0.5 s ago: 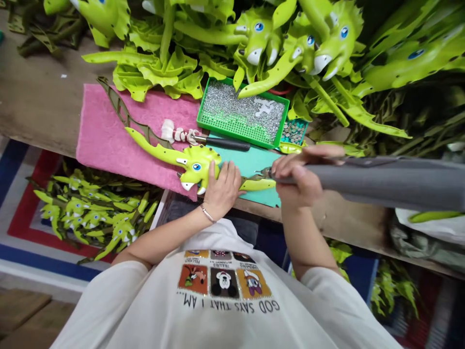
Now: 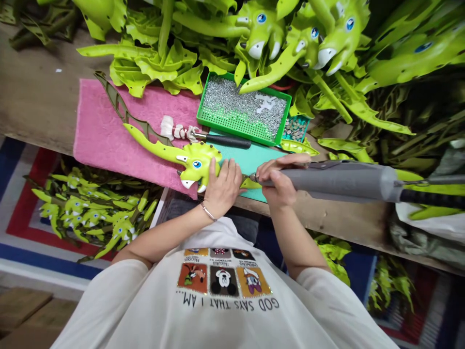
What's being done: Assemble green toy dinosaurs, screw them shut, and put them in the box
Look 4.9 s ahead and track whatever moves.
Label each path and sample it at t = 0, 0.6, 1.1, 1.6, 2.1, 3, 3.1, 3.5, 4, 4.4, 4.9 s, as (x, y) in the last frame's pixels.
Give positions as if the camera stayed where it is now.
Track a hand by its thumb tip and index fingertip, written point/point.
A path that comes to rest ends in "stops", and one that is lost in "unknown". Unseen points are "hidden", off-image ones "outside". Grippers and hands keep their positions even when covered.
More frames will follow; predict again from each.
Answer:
grey electric screwdriver: (331, 180) (384, 127) (349, 97) (402, 114) (322, 189) (329, 173) (330, 171) (355, 102) (349, 100) (362, 100) (407, 202)
left hand: (242, 189)/(239, 166) (243, 188)/(239, 165) (244, 187)/(239, 165) (244, 187)/(239, 166) (245, 188)/(239, 165) (242, 183)/(239, 166) (243, 185)/(239, 166) (245, 188)/(238, 165) (245, 188)/(238, 165) (247, 187)/(256, 168) (249, 186)/(265, 174)
right hand: (273, 171)/(272, 173) (302, 139)/(307, 130) (299, 101)/(300, 108) (317, 121)/(323, 118) (270, 185)/(263, 191) unknown

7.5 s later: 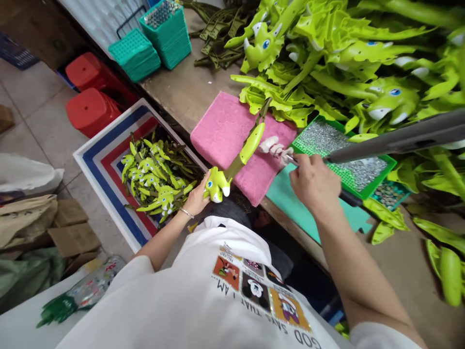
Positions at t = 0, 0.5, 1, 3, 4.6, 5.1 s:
green toy dinosaur with long olive limbs: (216, 184) (220, 188) (220, 187) (215, 136) (255, 167) (218, 170)
cloth-wrapped hammer with black handle: (299, 163) (258, 192) (261, 184) (313, 192) stops
left hand: (212, 195)/(209, 171) (208, 199)/(209, 178) (208, 200)/(208, 179) (228, 154)/(233, 151) (270, 187)/(265, 178) (227, 186)/(212, 158)
right hand: (296, 167)/(296, 157) (260, 195)/(249, 180) (263, 190)/(253, 172) (371, 157)/(362, 159) (267, 194)/(271, 198) (280, 193)/(280, 183)

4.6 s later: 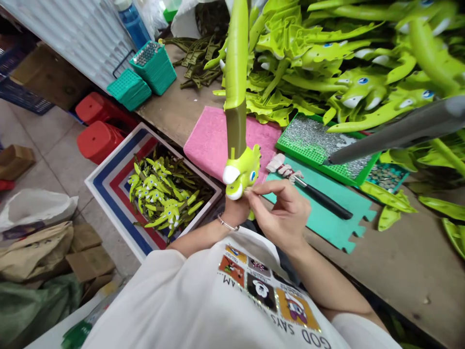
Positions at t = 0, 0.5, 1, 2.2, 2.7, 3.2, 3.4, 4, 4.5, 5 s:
green toy dinosaur with long olive limbs: (243, 170) (208, 179) (226, 201) (228, 202) (219, 200) (196, 195) (176, 193) (146, 228) (151, 206) (156, 195)
cloth-wrapped hammer with black handle: (305, 186) (305, 186) (310, 187) (261, 192) (288, 181) (303, 187) (279, 167) (264, 157) (266, 157) (271, 146)
left hand: (260, 186)/(255, 179) (219, 191)/(203, 167) (220, 213)/(221, 191) (223, 211)/(230, 192) (217, 209)/(224, 195) (195, 205)/(189, 196) (181, 202)/(165, 193) (146, 223)/(148, 221) (156, 214)/(153, 210) (187, 177)/(181, 167)
right hand: (250, 193)/(253, 195) (265, 191)/(265, 181) (296, 176)/(297, 163) (253, 199)/(243, 177) (271, 185)/(278, 160) (275, 180)/(287, 166) (264, 167)/(270, 153) (272, 178)/(280, 164) (277, 183)/(285, 172) (283, 193)/(281, 185)

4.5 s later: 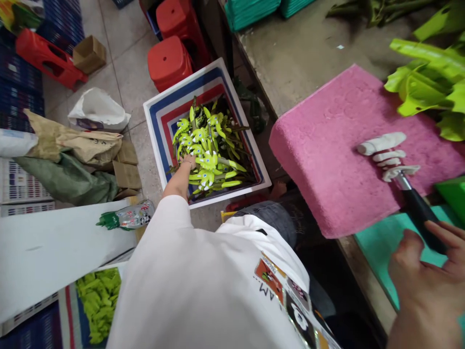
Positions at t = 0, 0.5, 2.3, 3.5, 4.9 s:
green toy dinosaur with long olive limbs: (200, 160) (214, 153) hidden hidden hidden
cloth-wrapped hammer with black handle: (405, 186) (444, 178) stops
left hand: (201, 169)/(197, 164) (255, 149)/(256, 134) (425, 224)/outside (418, 261)/(422, 259) (426, 270)/(429, 271)
right hand: (394, 229)/(415, 220) (410, 254)/(425, 246) outside outside unknown

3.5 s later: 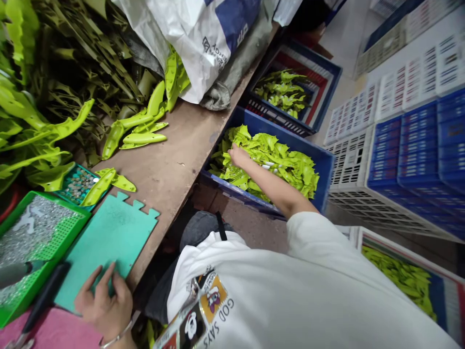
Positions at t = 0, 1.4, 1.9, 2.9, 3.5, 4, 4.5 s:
bunch of green dinosaur half shells: (240, 155) hidden (137, 141) (119, 163) (119, 178) stops
left hand: (116, 273)/(114, 269) (116, 275)/(119, 265) (117, 279)/(120, 269) (128, 291)/(131, 278) outside unknown

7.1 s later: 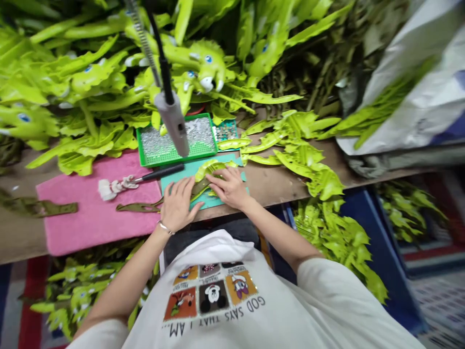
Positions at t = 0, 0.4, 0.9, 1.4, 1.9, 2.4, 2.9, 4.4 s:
green dinosaur half shell: (209, 176) (179, 188) (115, 135) stops
green dinosaur half shell: (322, 181) (328, 182) (294, 155) (211, 191) (208, 188) (211, 187) (214, 187) (131, 176)
olive plastic lattice limb: (161, 203) (109, 214) (60, 145) (73, 143) stops
olive plastic lattice limb: (33, 206) (33, 206) (33, 206) (13, 214) (121, 212) (153, 212) (164, 203) (44, 210)
left hand: (202, 197)/(197, 176) (151, 208)/(157, 188) (96, 147)/(96, 133) (49, 208)/(67, 197) (150, 204)/(150, 180) (180, 204)/(184, 188) (193, 202)/(200, 186) (110, 187)/(111, 170)
right hand: (213, 183)/(207, 177) (286, 170)/(287, 152) (291, 165)/(292, 151) (181, 211)/(165, 207) (211, 193)/(211, 192) (214, 194)/(212, 194) (220, 198)/(208, 187) (230, 202)/(230, 188)

